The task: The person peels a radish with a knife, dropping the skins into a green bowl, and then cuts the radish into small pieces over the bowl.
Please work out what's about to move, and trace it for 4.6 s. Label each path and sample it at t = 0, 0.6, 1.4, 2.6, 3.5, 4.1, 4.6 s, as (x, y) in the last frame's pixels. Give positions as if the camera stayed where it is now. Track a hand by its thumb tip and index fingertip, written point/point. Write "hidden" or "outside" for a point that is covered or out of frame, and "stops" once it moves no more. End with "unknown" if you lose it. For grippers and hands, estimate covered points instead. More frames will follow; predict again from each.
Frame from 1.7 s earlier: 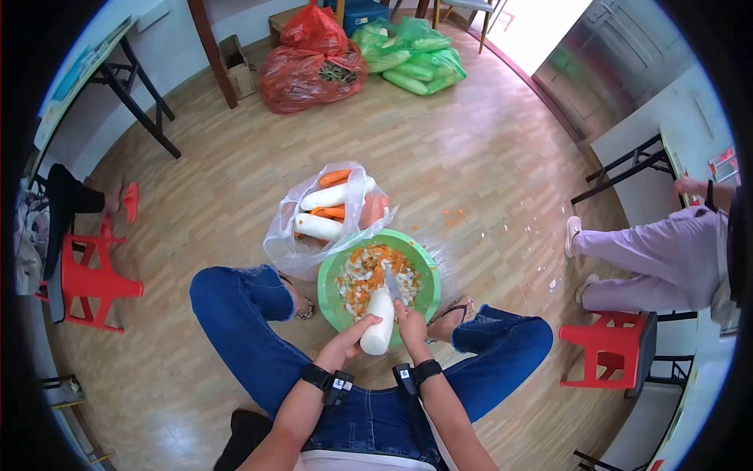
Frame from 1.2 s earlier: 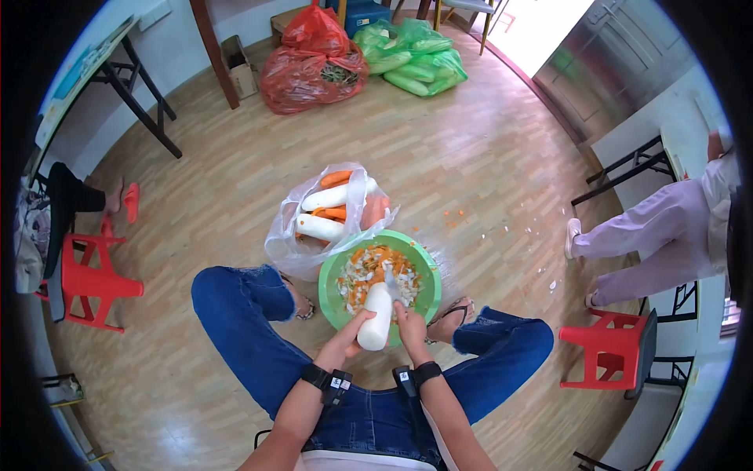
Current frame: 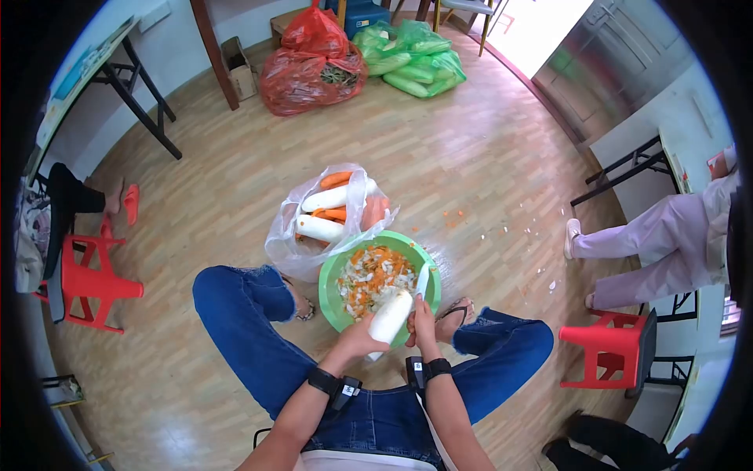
white daikon radish: (389, 320) (397, 320) (369, 324) stops
small kitchen knife: (421, 286) (439, 287) (371, 308) (382, 298) (392, 288) (373, 302) (362, 306)
left hand: (386, 348)/(378, 321) (386, 320)/(402, 322) (380, 332)/(365, 312) (383, 334)/(375, 318) (384, 331)/(377, 321) (385, 334)/(377, 322) (382, 336)/(369, 321)
right hand: (421, 297)/(410, 307) (429, 294)/(419, 302) (378, 320)/(388, 325) (388, 310)/(390, 318) (401, 304)/(401, 316) (385, 312)/(392, 321) (374, 319)/(385, 325)

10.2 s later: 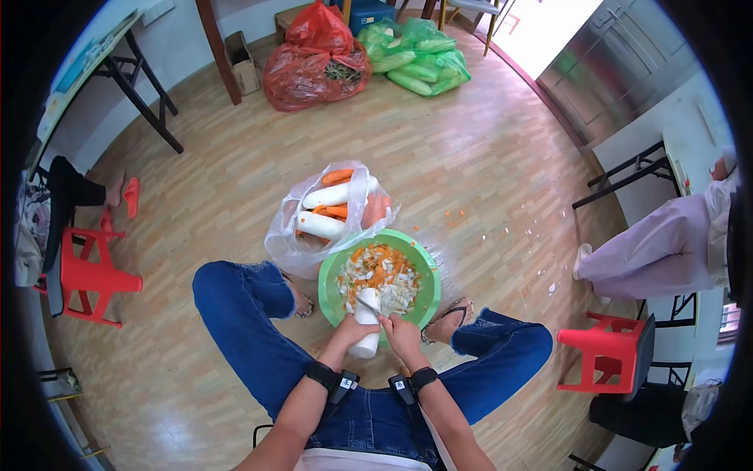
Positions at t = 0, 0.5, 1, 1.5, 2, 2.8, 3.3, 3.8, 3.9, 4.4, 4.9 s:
white daikon radish: (366, 323) (364, 323) (365, 322) (365, 324) (369, 325) (372, 325) (371, 326) (382, 326) (379, 323) (375, 325) (382, 325)
small kitchen knife: (372, 309) (368, 314) (365, 312) (371, 307) (373, 306) (385, 301) (383, 301) (405, 310) (401, 299) (392, 297) (408, 306)
right hand: (381, 318)/(390, 327) (376, 321)/(386, 329) (375, 321)/(389, 326) (379, 319)/(390, 328) (383, 316)/(393, 325) (393, 310)/(398, 322) (391, 311)/(397, 321) (405, 315)/(406, 328) (406, 305)/(403, 317) (399, 307)/(399, 318) (407, 307)/(406, 319)

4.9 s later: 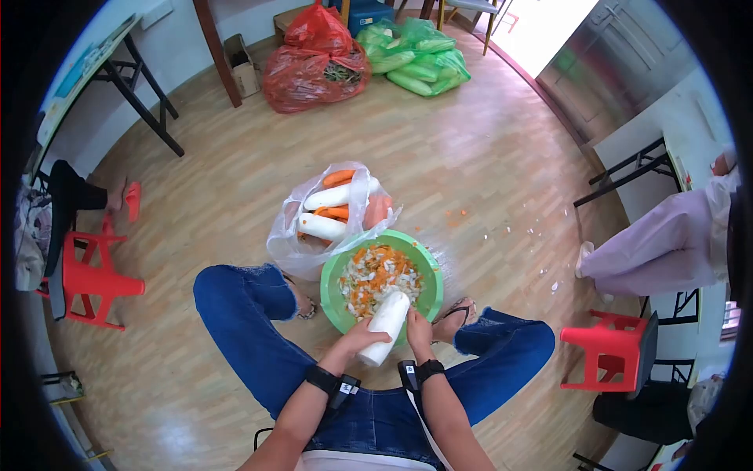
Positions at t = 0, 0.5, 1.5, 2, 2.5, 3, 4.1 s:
small kitchen knife: (411, 306) (390, 296) (385, 300) (395, 297) (393, 296) stops
right hand: (409, 307)/(408, 319) (398, 309)/(405, 321) (393, 312)/(400, 320) (401, 308)/(404, 318) stops

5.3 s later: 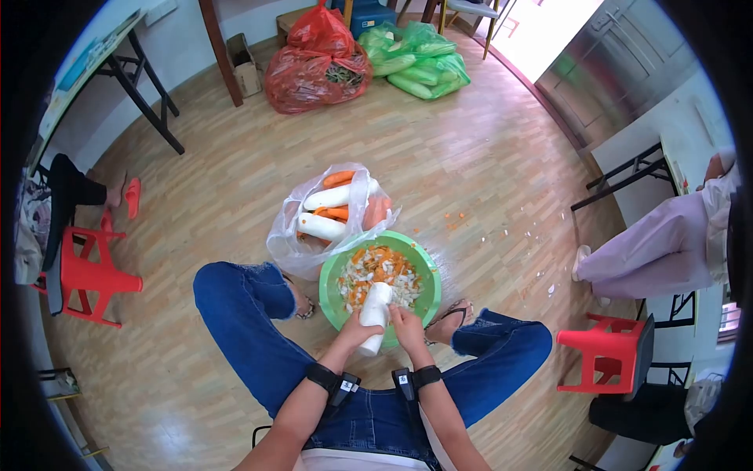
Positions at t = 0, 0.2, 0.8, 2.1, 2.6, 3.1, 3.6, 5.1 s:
white daikon radish: (374, 317) (370, 314) (375, 317) (375, 311) (375, 319) (377, 327) (392, 319) (382, 321)
small kitchen knife: (387, 306) (369, 315) (383, 303) (366, 304) (386, 299) (391, 301) (421, 284) (409, 288)
left hand: (384, 330)/(371, 312) (378, 329)/(357, 311) (381, 336)/(366, 315) (376, 338)/(360, 309) (374, 345)/(361, 317) (373, 350)/(363, 324) (389, 340)/(379, 313) (377, 337)/(376, 308)
right hand: (393, 306)/(394, 321) (380, 320)/(387, 328) (392, 314)/(398, 326) (382, 313)/(389, 326) (397, 308)/(401, 322) (401, 312)/(405, 328) (421, 296)/(411, 312) (400, 307)/(399, 313)

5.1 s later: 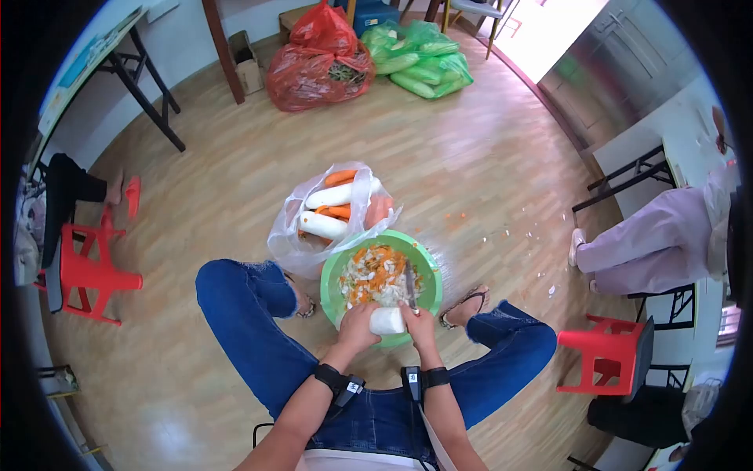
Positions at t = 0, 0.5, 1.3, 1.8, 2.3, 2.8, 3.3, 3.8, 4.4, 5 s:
small kitchen knife: (411, 287) (399, 283) (399, 291) (385, 299) (395, 290) (404, 287) stops
left hand: (378, 336)/(377, 307) (383, 312)/(373, 302) (378, 309)/(387, 319) (366, 299)/(382, 310) (369, 299)/(387, 311) (373, 297)/(390, 311) stops

